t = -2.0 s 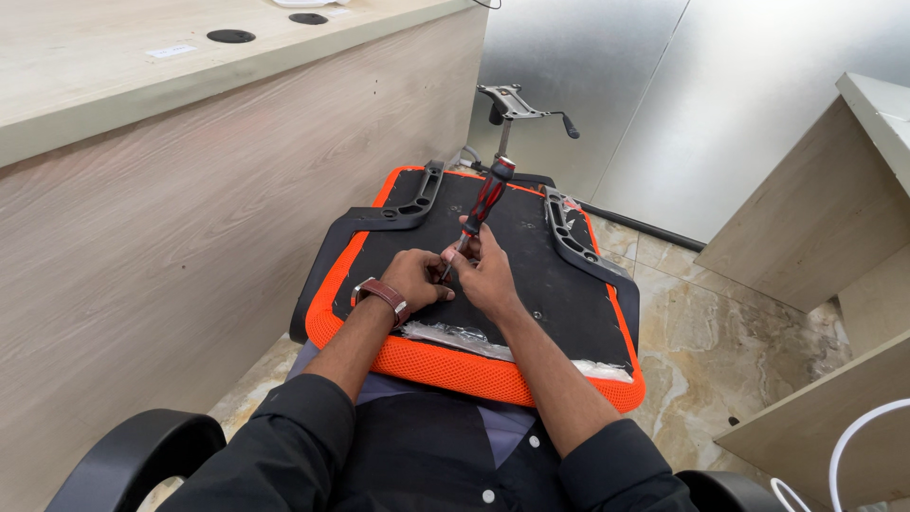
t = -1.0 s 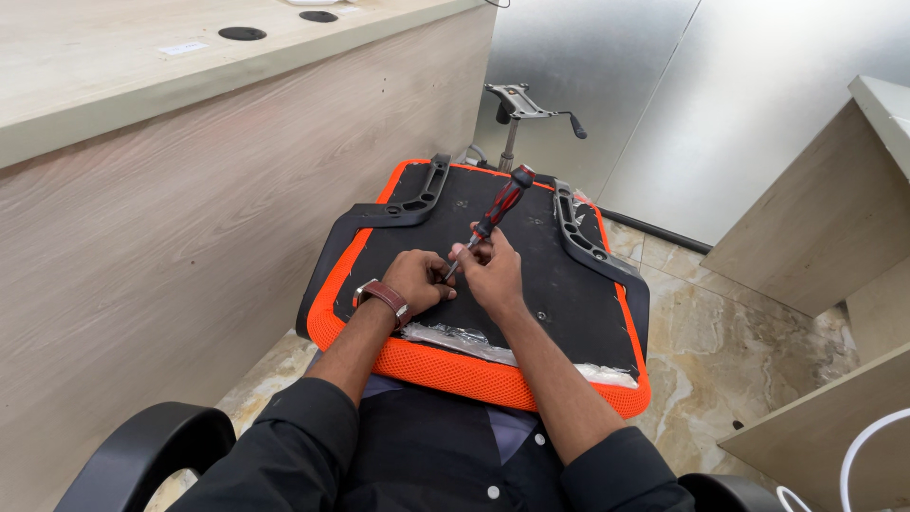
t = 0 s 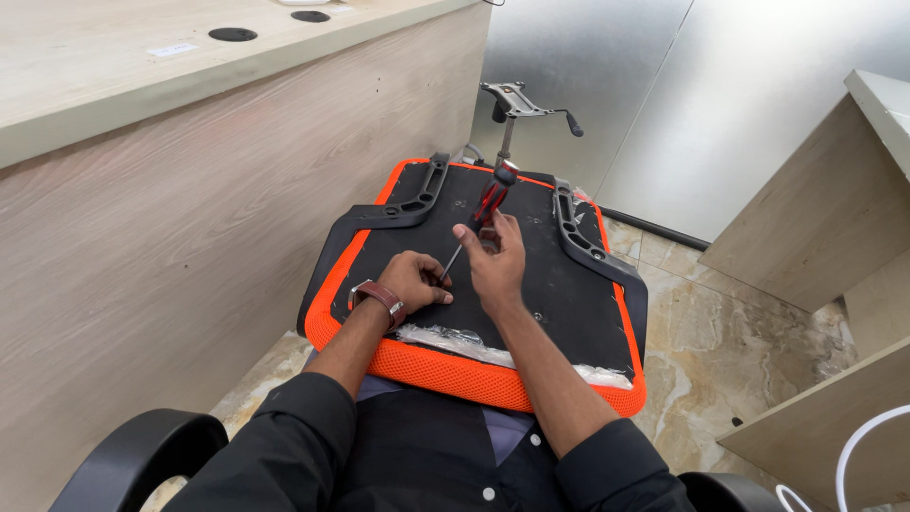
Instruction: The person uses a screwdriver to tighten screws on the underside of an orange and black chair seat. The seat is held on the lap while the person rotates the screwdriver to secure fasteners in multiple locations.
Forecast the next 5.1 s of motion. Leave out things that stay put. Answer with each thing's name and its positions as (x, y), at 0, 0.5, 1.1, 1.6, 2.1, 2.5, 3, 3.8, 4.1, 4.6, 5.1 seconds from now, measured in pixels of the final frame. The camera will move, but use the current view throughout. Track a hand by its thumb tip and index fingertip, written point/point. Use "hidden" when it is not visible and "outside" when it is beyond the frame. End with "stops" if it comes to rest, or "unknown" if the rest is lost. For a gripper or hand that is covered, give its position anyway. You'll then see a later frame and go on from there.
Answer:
red and black screwdriver: (481, 216) (481, 218) (480, 217) (474, 216) (468, 217) (479, 217) (458, 213) (479, 217) (474, 211) (480, 213) (490, 227)
left hand: (450, 303)/(447, 285) (452, 305)/(448, 283) (447, 268)/(449, 262) (452, 275)/(455, 266) (454, 282)/(451, 280) (457, 289)/(443, 284) (448, 286)/(436, 282) (457, 291)/(442, 283) (459, 293)/(438, 285) (456, 284)/(451, 277) (459, 292)/(451, 282)
right hand: (456, 230)/(475, 208) (451, 238)/(467, 207) (449, 247)/(465, 228) (444, 254)/(458, 223) (449, 261)/(452, 232) (446, 260)/(452, 239) (436, 263)/(440, 240) (448, 258)/(464, 222) (458, 224)/(455, 207) (464, 217)/(464, 202) (465, 237)/(470, 219)

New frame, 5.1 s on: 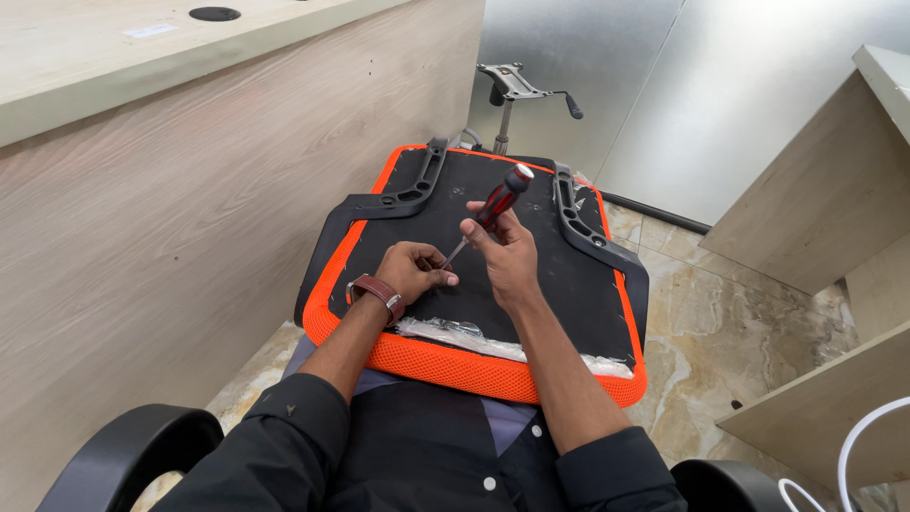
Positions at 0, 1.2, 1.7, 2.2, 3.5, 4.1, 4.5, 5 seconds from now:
red and black screwdriver: (488, 215) (493, 217) (481, 214) (482, 209) (468, 204) (484, 210) (492, 212) (496, 210)

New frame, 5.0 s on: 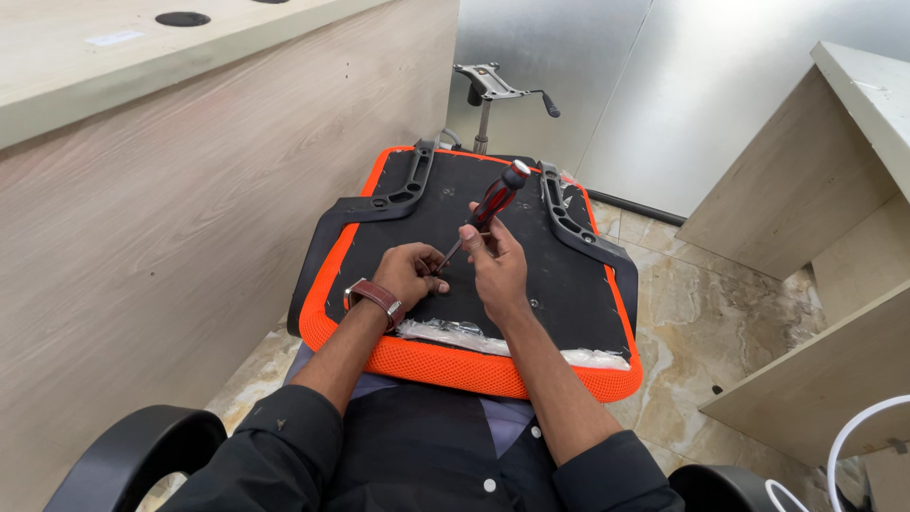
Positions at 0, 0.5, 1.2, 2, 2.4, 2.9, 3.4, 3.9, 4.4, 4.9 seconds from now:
red and black screwdriver: (483, 213) (490, 215) (497, 217) (492, 222) (492, 219) (491, 218) (465, 201) stops
right hand: (465, 230)/(471, 208) (470, 230)/(474, 212) (476, 230)/(479, 215) (469, 231)/(473, 227) (468, 231)/(473, 226) (468, 229)/(471, 225) (444, 219)/(449, 202) (444, 224)/(456, 198) (450, 224)/(455, 203) (456, 219)/(468, 193)

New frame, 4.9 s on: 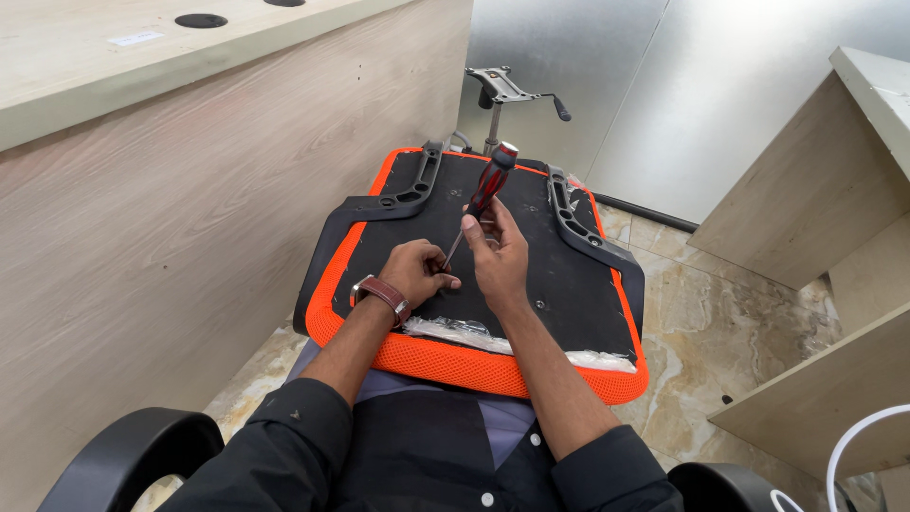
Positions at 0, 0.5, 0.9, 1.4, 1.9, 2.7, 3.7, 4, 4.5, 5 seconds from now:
left hand: (458, 288)/(444, 272) (451, 288)/(438, 272) (449, 290)/(441, 271) (447, 284)/(444, 271) (448, 286)/(445, 271) (447, 286)/(447, 268) (451, 281)/(442, 269) (454, 290)/(437, 285) (438, 288)/(455, 284) (441, 283)/(448, 271)
right hand: (465, 219)/(478, 192) (461, 215)/(468, 189) (457, 226)/(474, 192) (475, 223)/(490, 193) (468, 221)/(491, 188) (456, 219)/(475, 202) (452, 212)/(463, 201) (455, 223)/(458, 201) (476, 222)/(489, 203) (472, 217)/(489, 202)

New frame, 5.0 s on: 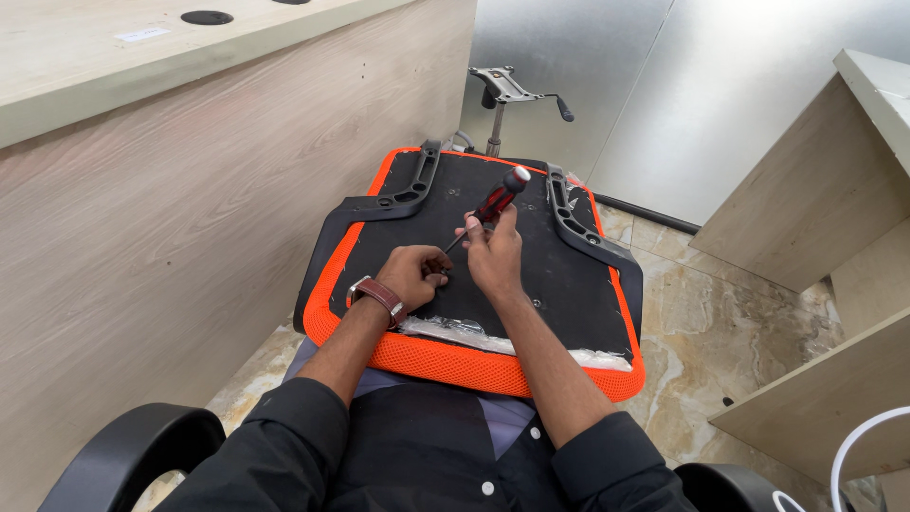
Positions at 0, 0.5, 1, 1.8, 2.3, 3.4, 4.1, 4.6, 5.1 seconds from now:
red and black screwdriver: (488, 212) (496, 217) (503, 214) (474, 201) (459, 200) (474, 200) (469, 199) (485, 204) (485, 206)
left hand: (442, 282)/(448, 270) (437, 283)/(438, 272) (438, 284)/(442, 269) (442, 277)/(444, 265) (444, 279)/(445, 266) (442, 275)/(451, 263) (440, 277)/(453, 261) (444, 274)/(448, 257) (422, 273)/(451, 237)
right hand: (473, 215)/(490, 201) (480, 220)/(499, 205) (487, 218)/(505, 198) (455, 216)/(469, 190) (446, 218)/(458, 182) (455, 211)/(469, 174) (446, 217)/(460, 189) (469, 218)/(477, 190) (467, 216)/(480, 192)

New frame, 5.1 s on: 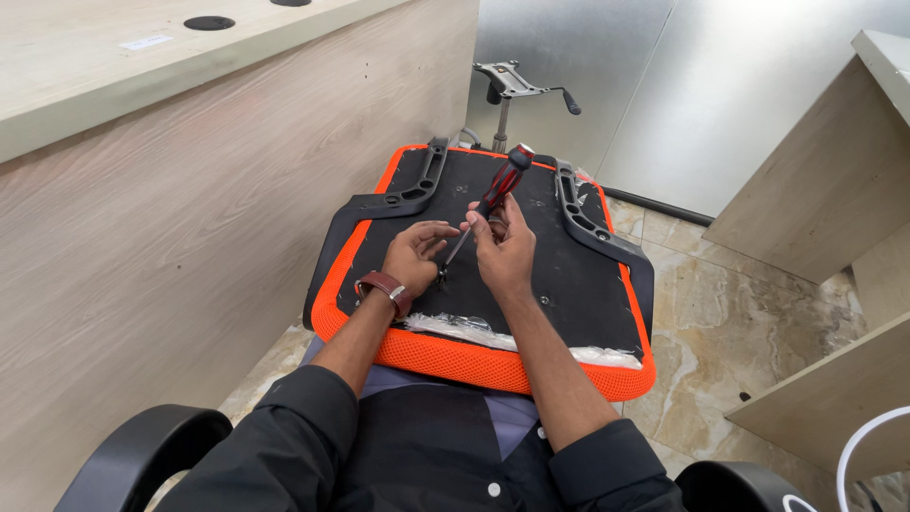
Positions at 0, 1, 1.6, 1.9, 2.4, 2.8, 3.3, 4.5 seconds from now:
left hand: (428, 271)/(456, 234) (458, 258)/(460, 244) (454, 261)/(456, 245) (453, 257)/(459, 243) (457, 271)/(453, 259) stops
right hand: (471, 213)/(484, 188) (468, 218)/(480, 190) (452, 218)/(469, 196) (463, 212)/(471, 183) (453, 213)/(469, 186) (461, 218)/(481, 192) (460, 216)/(468, 185) (464, 228)/(479, 210)

